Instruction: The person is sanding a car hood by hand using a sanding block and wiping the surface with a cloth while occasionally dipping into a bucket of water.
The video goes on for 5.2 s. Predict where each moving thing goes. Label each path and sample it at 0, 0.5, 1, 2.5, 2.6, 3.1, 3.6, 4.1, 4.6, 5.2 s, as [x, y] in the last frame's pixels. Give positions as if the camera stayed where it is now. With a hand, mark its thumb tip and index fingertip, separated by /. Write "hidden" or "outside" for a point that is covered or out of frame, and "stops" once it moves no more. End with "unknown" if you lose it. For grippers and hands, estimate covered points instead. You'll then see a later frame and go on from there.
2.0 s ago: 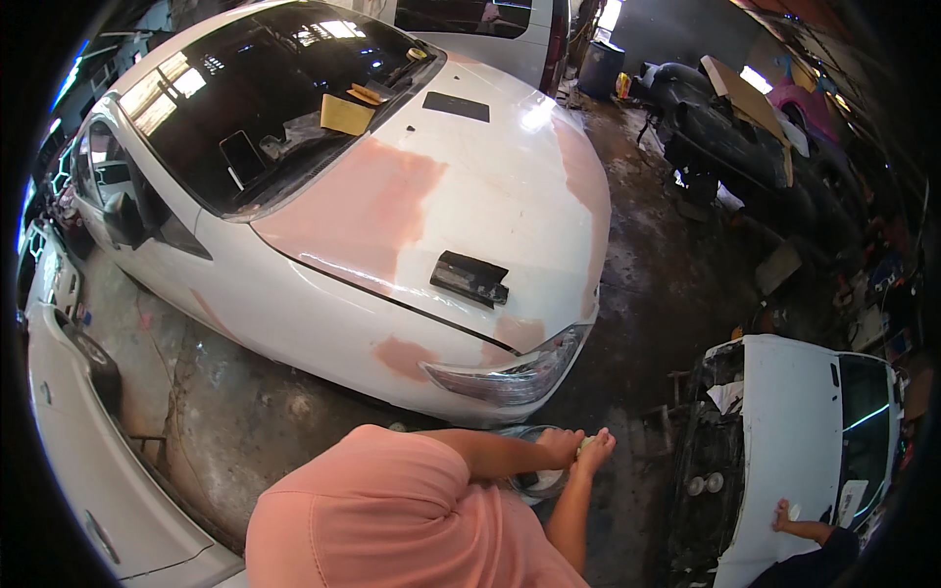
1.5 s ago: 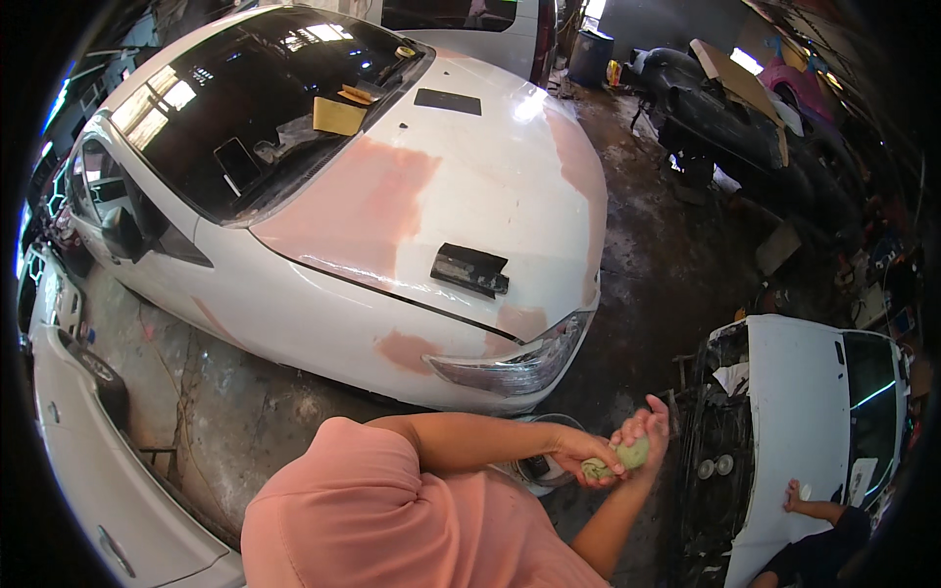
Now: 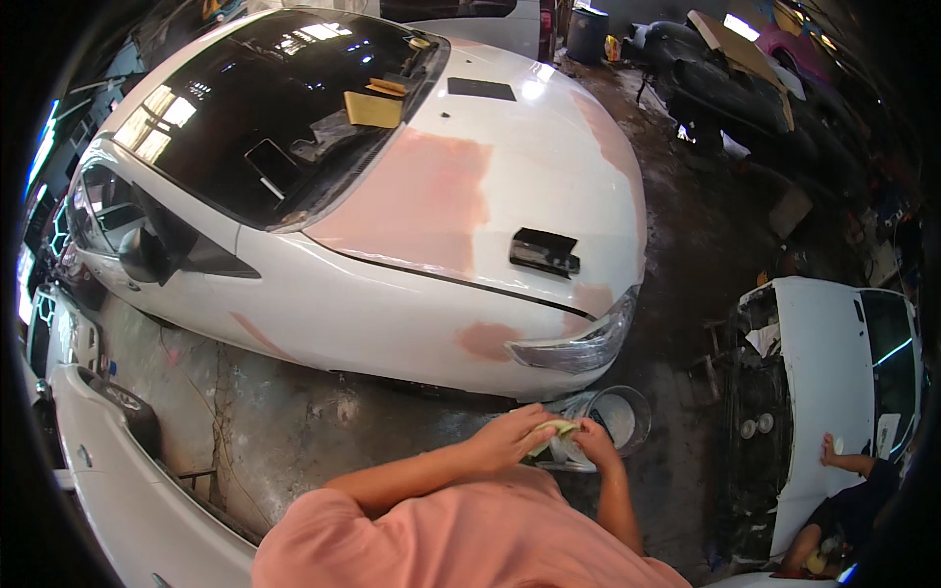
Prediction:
green cloth: [556, 431] [383, 414] [428, 409] [522, 149] [547, 151] [465, 201] [454, 169] [430, 203] [523, 135] [434, 135]
left hand: [550, 433]/[565, 423] [399, 429]/[425, 415] [353, 369]/[384, 371] [165, 189]/[158, 169] [168, 186]/[161, 167] [168, 184]/[162, 167] [171, 182]/[162, 165] [167, 185]/[162, 169] [168, 184]/[162, 168] [173, 178]/[166, 162]
right hand: [566, 434]/[565, 425] [504, 411]/[491, 410] [459, 373]/[434, 362] [510, 147]/[533, 147] [526, 145]/[550, 143] [441, 218]/[462, 201] [444, 182]/[469, 160] [402, 222]/[409, 192] [498, 128]/[518, 123] [411, 146]/[420, 129]

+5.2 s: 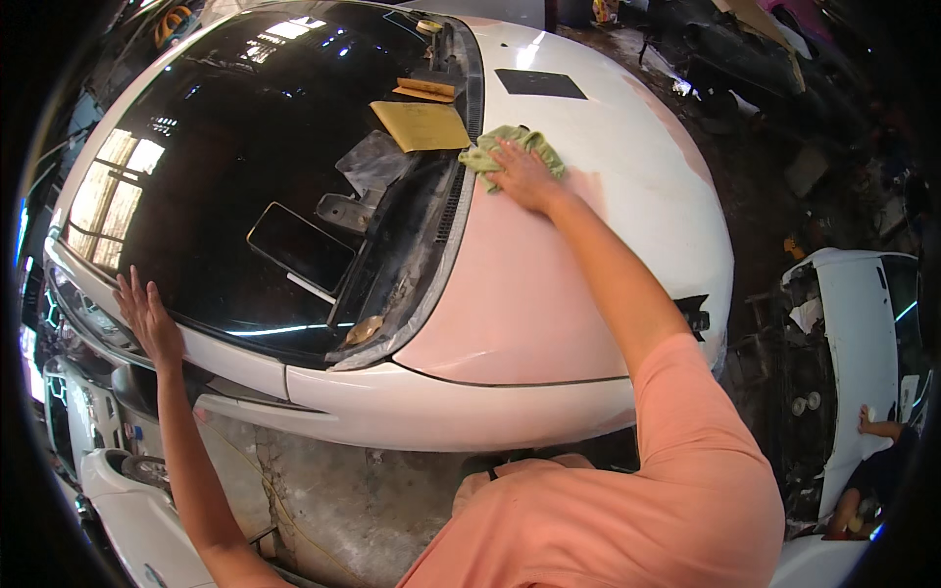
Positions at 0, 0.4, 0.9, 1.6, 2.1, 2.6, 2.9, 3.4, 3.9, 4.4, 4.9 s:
green cloth: [512, 156] [494, 263] [591, 333] [527, 480] [501, 228] [558, 164] [604, 147] stops
black sanding block with sandpaper: [691, 316] [691, 316] [691, 316] [691, 316] [691, 316] [691, 316] [691, 316] [672, 322] [730, 349] [690, 440] [705, 438]
left hand: [147, 288]/[130, 266] [152, 276]/[132, 258] [254, 426]/[222, 399] [546, 509]/[523, 472] [532, 269]/[506, 221] [588, 176]/[577, 149] [637, 155]/[622, 127] [626, 394]/[637, 373] [620, 453]/[626, 436] [604, 505]/[602, 497] [568, 472]/[562, 458]
right hand: [485, 175]/[487, 146] [468, 300]/[462, 257] [569, 359]/[581, 323] [570, 504]/[541, 484] [679, 432]/[672, 415] [685, 426]/[681, 412] [691, 394]/[714, 351] [670, 344]/[672, 289] [734, 366]/[733, 342] [686, 427]/[683, 430] [703, 443]/[709, 433]

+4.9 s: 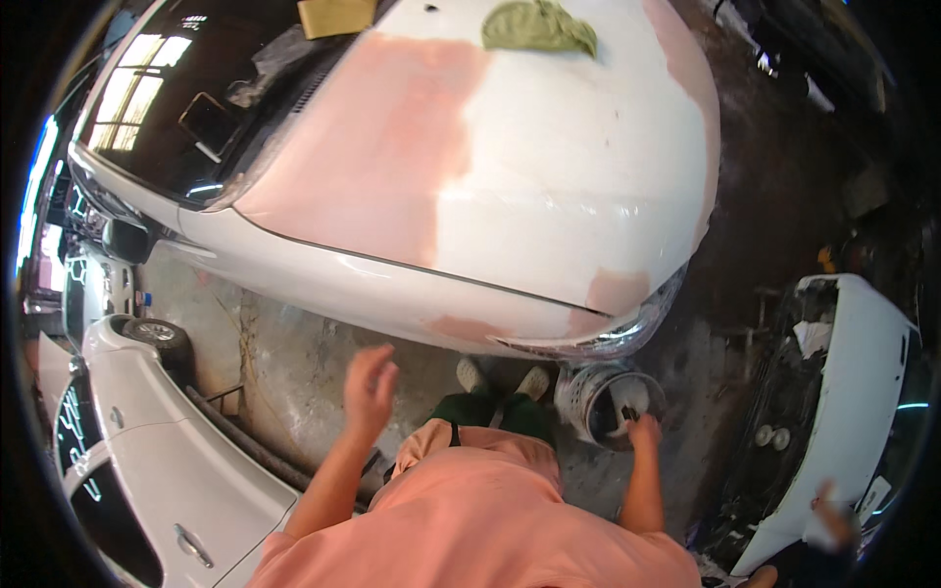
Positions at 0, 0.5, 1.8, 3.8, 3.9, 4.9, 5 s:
black sanding block with sandpaper: [631, 416] [451, 265] [372, 245] [387, 243] [403, 255] [353, 231] [369, 257]
left hand: [386, 366]/[383, 348] [203, 164]/[188, 160] [203, 169]/[185, 163] [203, 168]/[188, 160] stops
right hand: [627, 422]/[642, 414] [458, 289]/[458, 243] [390, 262]/[368, 234] [400, 257]/[385, 233] [410, 264]/[394, 241] [369, 253]/[348, 225] [375, 268]/[355, 240]

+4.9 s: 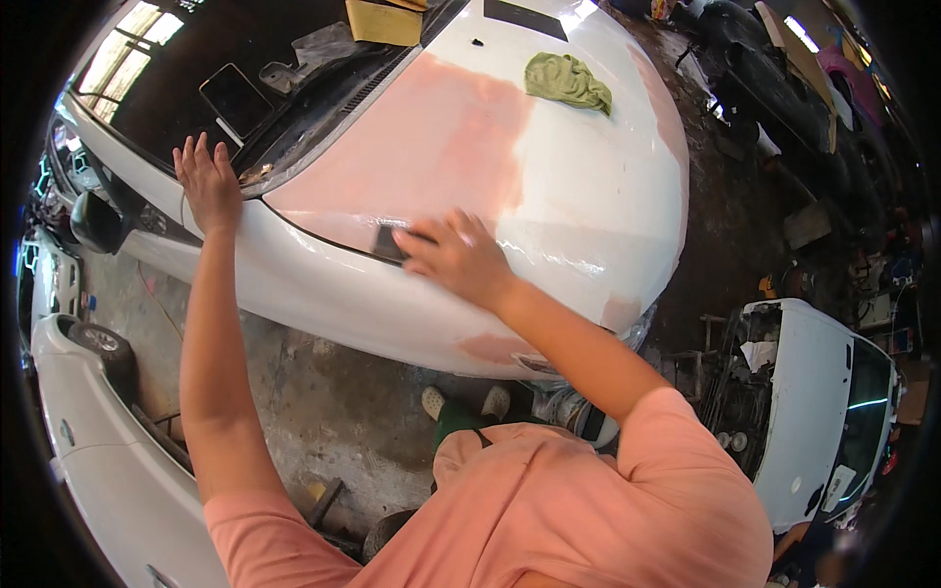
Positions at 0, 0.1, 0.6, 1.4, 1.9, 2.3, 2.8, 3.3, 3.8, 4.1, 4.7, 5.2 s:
black sanding block with sandpaper: [406, 245] [420, 273] [408, 196] [421, 244] [452, 228] [459, 227] [421, 240] [446, 247] [473, 263] [460, 268] [433, 248] [430, 244]
right hand: [416, 270]/[403, 238] [421, 285]/[408, 254] [414, 237]/[410, 205] [422, 261]/[422, 231] [523, 219]/[554, 188] [553, 242]/[589, 231] [553, 243]/[592, 232] [557, 243]/[595, 232] stops

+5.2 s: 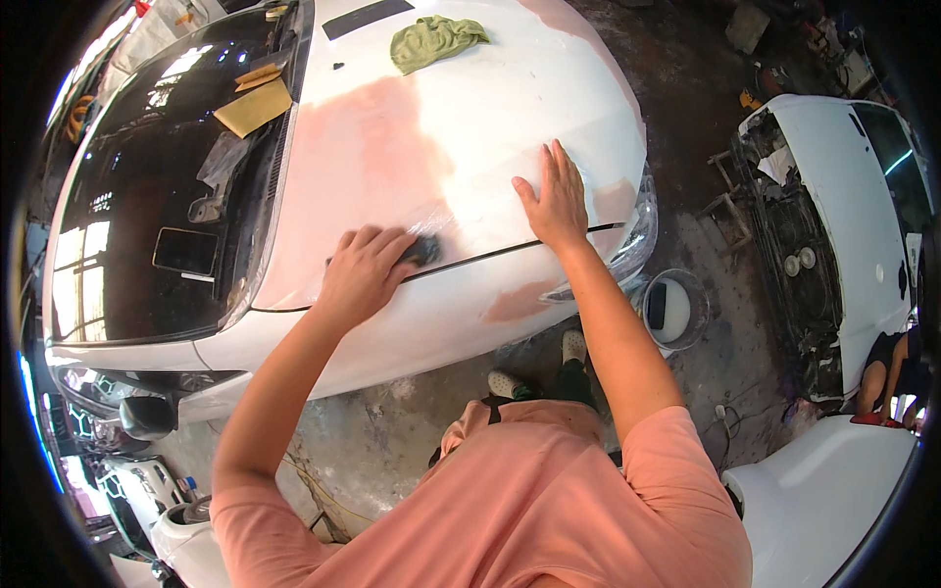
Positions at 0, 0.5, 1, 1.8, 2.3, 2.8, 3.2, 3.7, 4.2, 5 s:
black sanding block with sandpaper: [400, 253] [412, 222] [423, 213] [417, 213] [425, 205] [408, 230] [419, 215] [407, 241] [396, 246] [405, 245]
left hand: [412, 259]/[412, 232] [421, 242]/[416, 212] [430, 231]/[424, 202] [422, 233]/[421, 203] [431, 227]/[426, 199] [415, 244]/[414, 213] [424, 236]/[422, 205] [416, 254]/[421, 226] [409, 255]/[411, 229] [417, 254]/[421, 226]

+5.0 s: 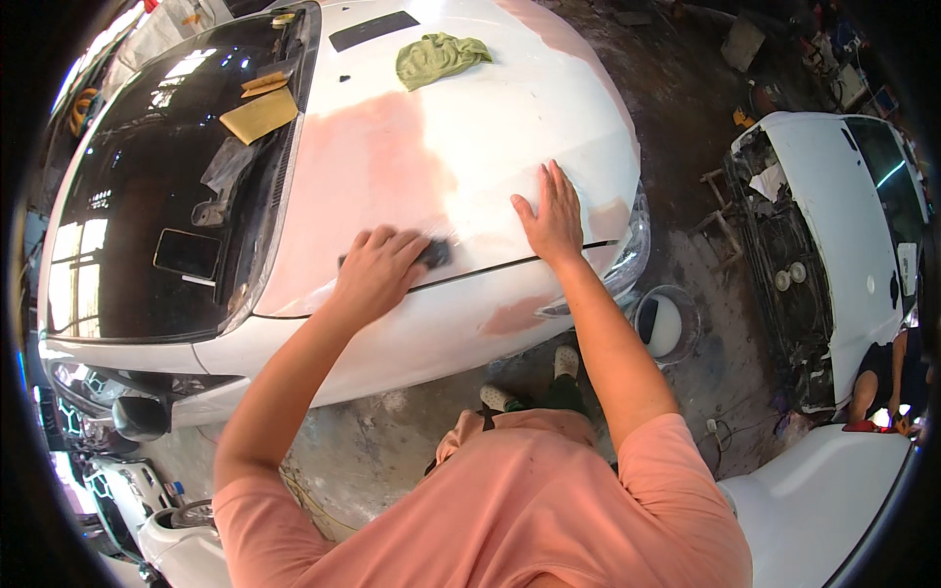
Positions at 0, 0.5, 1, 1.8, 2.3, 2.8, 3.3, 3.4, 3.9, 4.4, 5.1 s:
black sanding block with sandpaper: [409, 256] [427, 227] [415, 256] [406, 255] [409, 247] [444, 225] [443, 230] [411, 260] [404, 255] [426, 221] [345, 274]
left hand: [421, 265]/[425, 238] [441, 243]/[443, 216] [429, 261]/[431, 234] [420, 263]/[421, 234] [421, 261]/[423, 232] [452, 245]/[454, 216] [447, 251]/[450, 221] [427, 271]/[430, 242] [418, 266]/[419, 237] [431, 241]/[429, 214] [362, 282]/[363, 252]

